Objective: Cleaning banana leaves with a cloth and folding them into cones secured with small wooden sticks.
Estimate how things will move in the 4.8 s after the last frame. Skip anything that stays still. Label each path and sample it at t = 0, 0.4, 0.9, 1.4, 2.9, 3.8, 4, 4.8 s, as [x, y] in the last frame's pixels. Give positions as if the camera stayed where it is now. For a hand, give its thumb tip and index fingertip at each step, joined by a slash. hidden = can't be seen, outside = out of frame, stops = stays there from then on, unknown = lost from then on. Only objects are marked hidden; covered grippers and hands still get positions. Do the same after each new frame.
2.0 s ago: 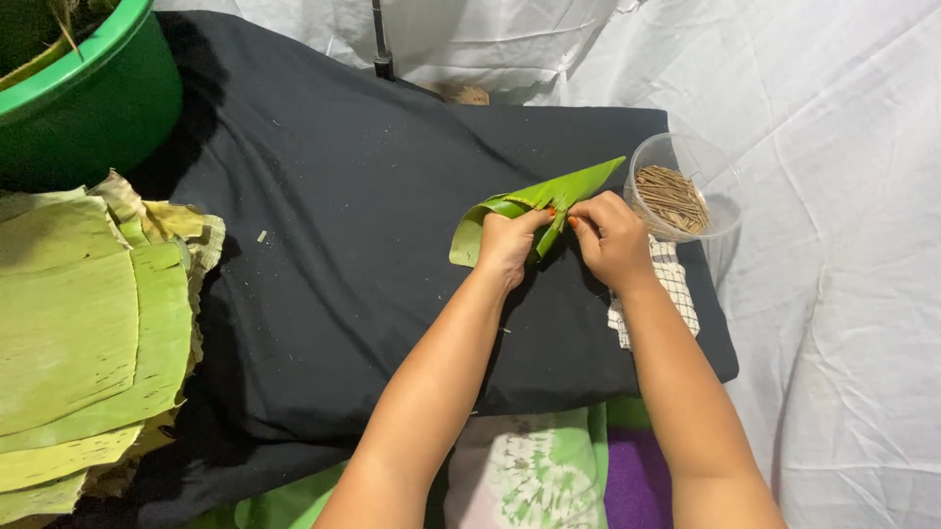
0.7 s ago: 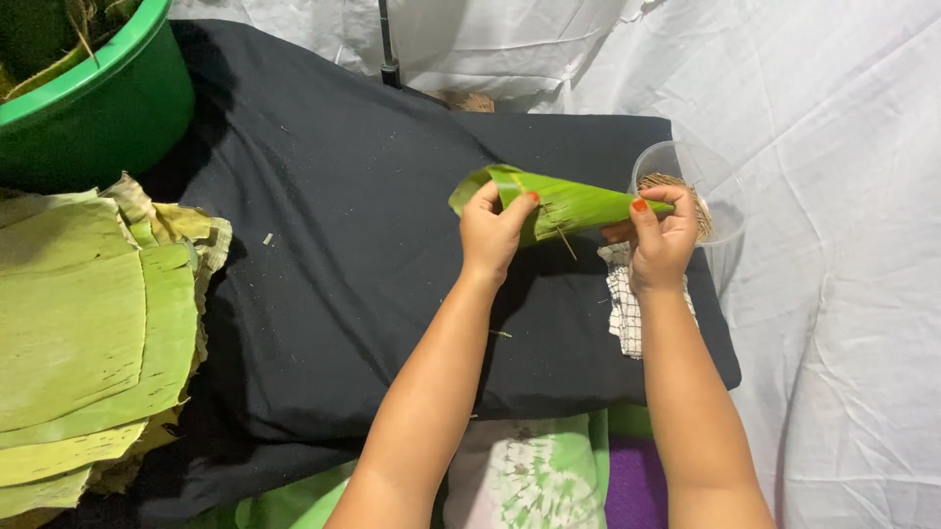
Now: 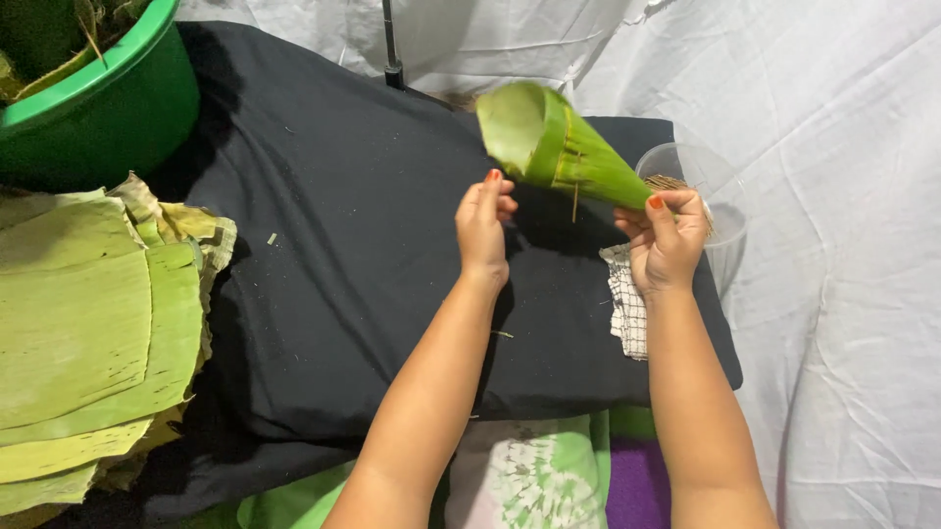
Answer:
banana leaf cone pinned with a stick: [566, 151] [572, 135] [611, 139] [622, 151] outside outside outside outside
left hand: [499, 176]/[511, 187] [598, 232]/[562, 181] [582, 224]/[563, 179] [586, 246]/[580, 197] [113, 171]/[112, 119] outside outside outside
right hand: [659, 195]/[666, 199] [599, 217]/[619, 220] [590, 224]/[598, 214] [611, 205]/[639, 174] [170, 105]/[149, 93] outside outside [38, 182]/outside

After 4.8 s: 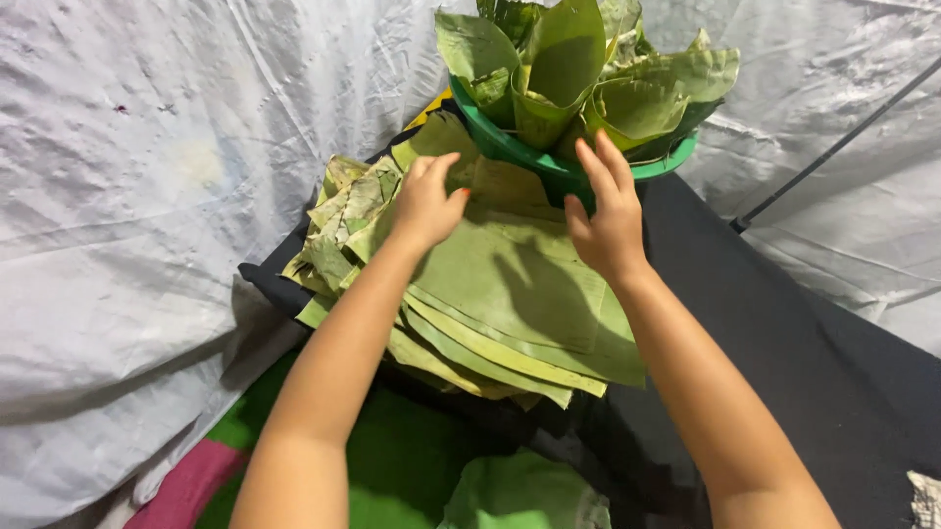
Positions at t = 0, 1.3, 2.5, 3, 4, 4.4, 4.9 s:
flat rectangular banana leaf piece: [507, 282] [487, 285] [683, 358] [806, 422] [765, 440] [754, 432] [762, 431]
white checkered cloth: [926, 500] [926, 500] [926, 500] [926, 500] outside [808, 425] [809, 431]
left hand: [464, 194]/[456, 158] [372, 251]/[372, 243] [589, 314]/[608, 298] [705, 377]/[718, 377] [673, 393]/[680, 389] stops
right hand: [573, 194]/[580, 141] [596, 345]/[601, 312] [795, 443]/[819, 416] outside outside [779, 459]/[805, 436] [779, 461]/[795, 434]

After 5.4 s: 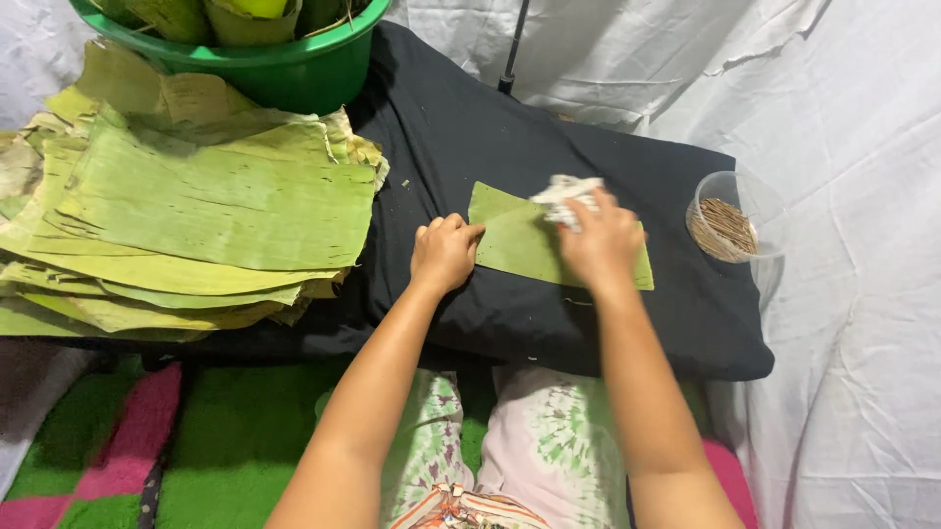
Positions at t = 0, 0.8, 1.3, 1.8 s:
white checkered cloth: [568, 198] [615, 211] [531, 227] [613, 235]
right hand: [564, 230]/[568, 209] [607, 232]/[615, 215] [527, 262]/[532, 231] [609, 262]/[611, 240]

